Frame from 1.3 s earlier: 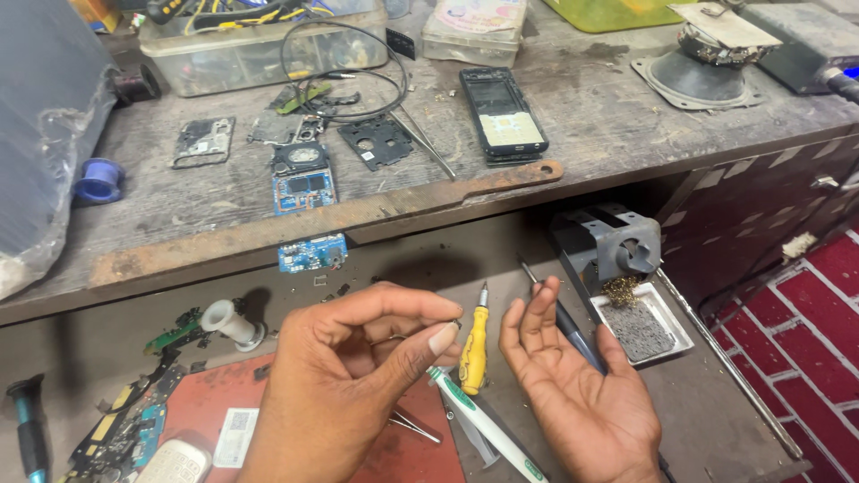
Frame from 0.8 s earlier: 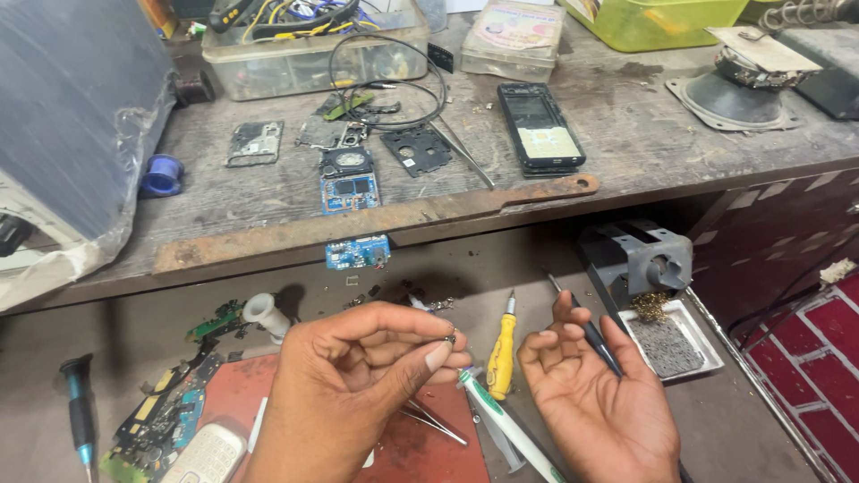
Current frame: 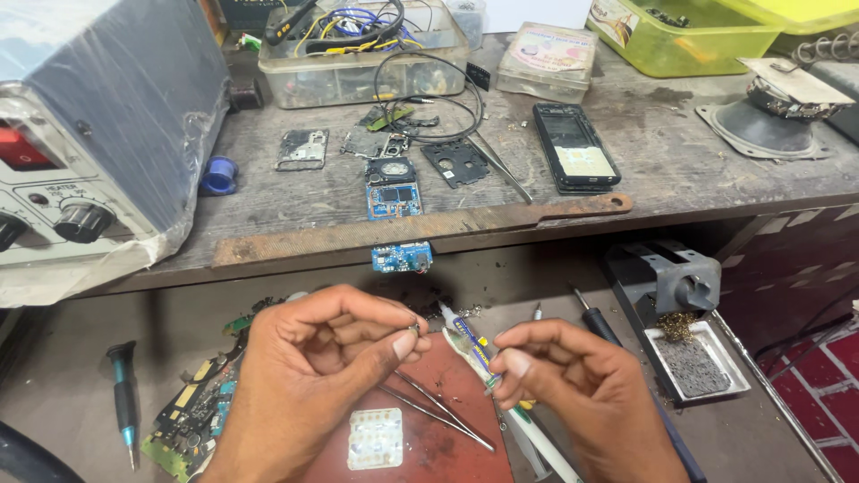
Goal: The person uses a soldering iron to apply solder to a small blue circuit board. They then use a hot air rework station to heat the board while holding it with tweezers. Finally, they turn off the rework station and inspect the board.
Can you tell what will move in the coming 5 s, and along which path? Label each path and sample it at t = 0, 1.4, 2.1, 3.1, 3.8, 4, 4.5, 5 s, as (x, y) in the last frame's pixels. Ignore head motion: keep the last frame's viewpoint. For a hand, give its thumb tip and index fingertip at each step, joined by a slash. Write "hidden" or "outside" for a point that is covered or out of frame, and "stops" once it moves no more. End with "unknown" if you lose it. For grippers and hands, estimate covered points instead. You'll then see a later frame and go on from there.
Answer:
tiny metal connector component: (415, 326) (379, 266) (397, 264) (405, 270) stops
left hand: (401, 345)/(409, 324) (368, 283)/(373, 248) (388, 285)/(387, 262) (399, 294)/(399, 266) (393, 293)/(393, 263) stops
right hand: (518, 368)/(505, 344) (451, 433)/(442, 389) (455, 443)/(444, 399) (452, 448)/(443, 400) (449, 449)/(444, 404) stops

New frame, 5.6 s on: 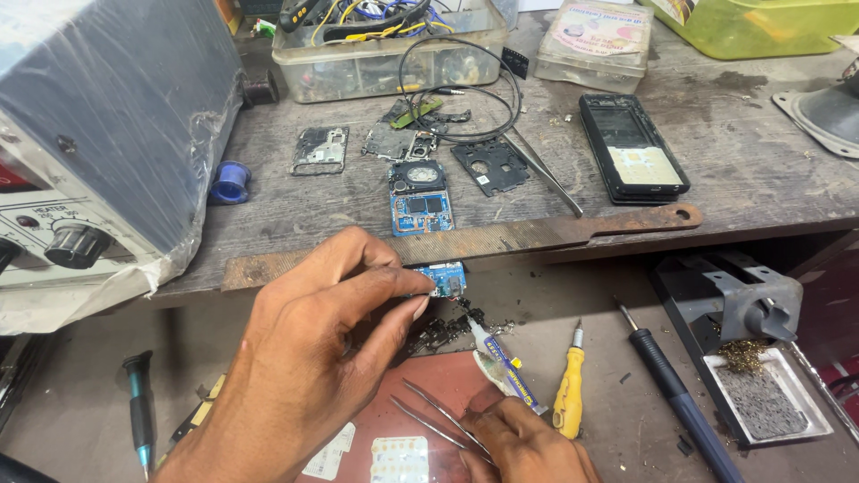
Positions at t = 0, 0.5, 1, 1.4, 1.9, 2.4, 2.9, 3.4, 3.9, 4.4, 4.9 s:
left hand: (419, 312)/(421, 282) (420, 313)/(423, 284) (420, 316)/(423, 284) (420, 316)/(423, 283) (422, 316)/(421, 282) (422, 317)/(425, 279) (420, 314)/(419, 277) (425, 309)/(425, 270) (427, 305)/(423, 273) (437, 306)/(433, 275) (441, 305)/(438, 275)
right hand: (478, 463)/(466, 414) (478, 462)/(467, 414) (477, 463)/(466, 415) (475, 463)/(466, 414) (475, 458)/(468, 414) (467, 456)/(470, 405) (533, 367)/(523, 335) (487, 293)/(475, 265) (487, 295)/(477, 266) (500, 292)/(488, 265) (504, 291)/(489, 265)

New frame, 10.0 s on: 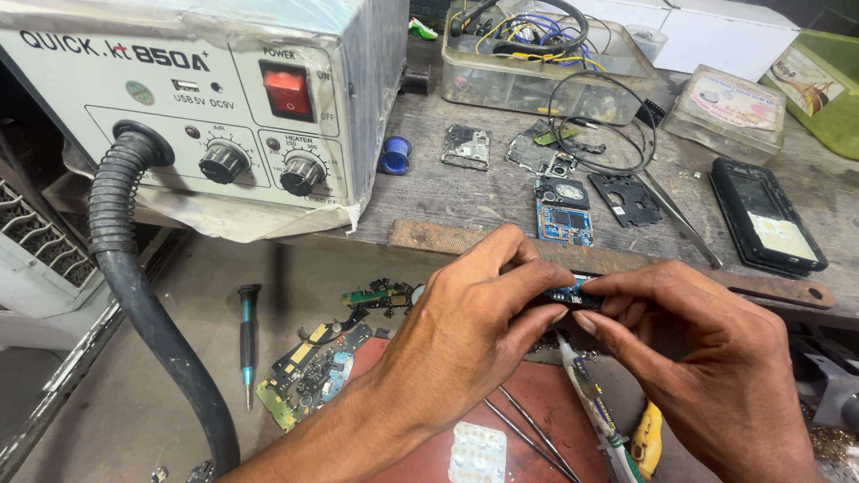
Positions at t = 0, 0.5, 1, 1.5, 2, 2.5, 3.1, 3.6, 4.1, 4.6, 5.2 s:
left hand: (561, 316)/(565, 281) (567, 319)/(569, 278) (566, 316)/(567, 280) (565, 314)/(566, 281) (565, 316)/(566, 282) (551, 315)/(559, 275) (510, 335)/(498, 326) (240, 190)/(231, 141) (121, 142)/(79, 93) (159, 160)/(116, 103) (53, 156)/outside
right hand: (589, 324)/(591, 288) (594, 325)/(594, 294) (591, 325)/(595, 296) (592, 324)/(594, 297) (593, 324)/(595, 292) (598, 331)/(617, 293) (616, 370)/(616, 341) (551, 440)/(551, 397) (485, 358)/(496, 295) (260, 193)/(273, 57) (273, 117)/(250, 7)

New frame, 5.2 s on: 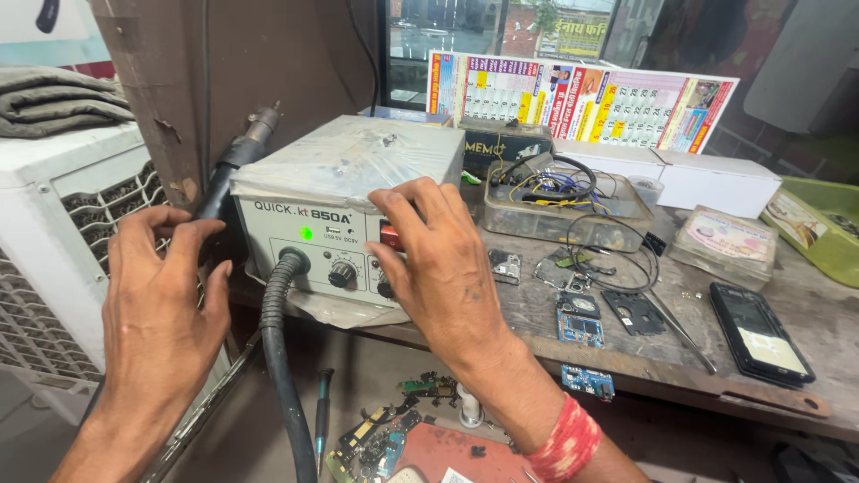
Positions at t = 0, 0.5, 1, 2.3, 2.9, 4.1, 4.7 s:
black hot air gun handpiece with hose: (223, 177) (223, 177) (218, 183) (213, 196) (206, 195) (234, 106) (351, 85)
left hand: (228, 270)/(211, 221) (214, 257)/(195, 211) (223, 249)/(208, 193) (199, 249)/(175, 242) (200, 224)/(173, 218) (132, 118)/(142, 117) (308, 69)/(303, 97)
right hand: (372, 250)/(374, 192) (381, 244)/(372, 194) (387, 230)/(371, 195) (384, 229)/(371, 193) (386, 230)/(371, 195) (380, 243)/(371, 192) (444, 334)/(449, 311)

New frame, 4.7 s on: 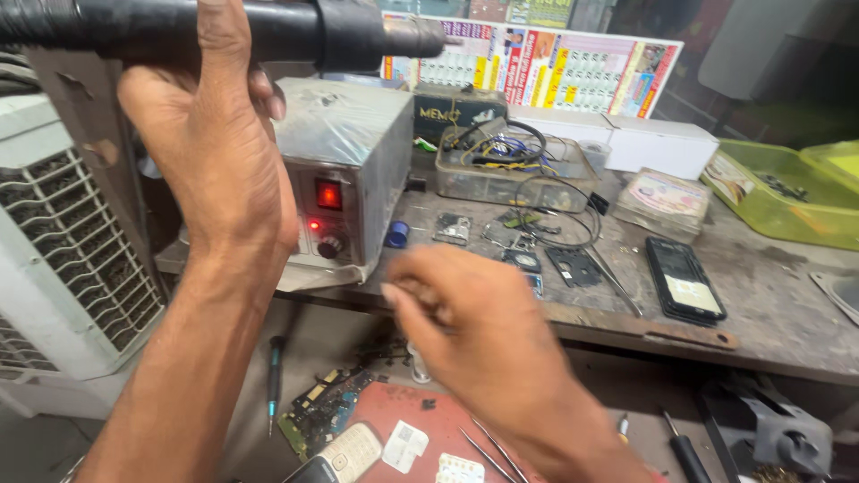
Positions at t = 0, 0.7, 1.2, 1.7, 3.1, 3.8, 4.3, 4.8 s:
metal tweezers: (497, 457) (495, 452) (514, 450) (584, 442) (681, 383) (679, 427) (682, 417) (624, 438)
black hot air gun handpiece with hose: (262, 30) (303, 70) (317, 109) (318, 123) (320, 131) (347, 144) (358, 150) (359, 156)
left hand: (220, 14)/(224, 50) (262, 22)/(244, 47) (276, 57)/(255, 71) (279, 71)/(260, 88) (286, 79)/(266, 94) (316, 95)/(287, 97) (334, 103)/(310, 106) (343, 106)/(317, 116)
right hand: (387, 295)/(391, 272) (521, 473)/(531, 457) (530, 459)/(541, 453) (610, 453)/(588, 441) (643, 393)/(637, 363) (622, 416)/(626, 385) (632, 417)/(648, 381) (590, 428)/(614, 397)

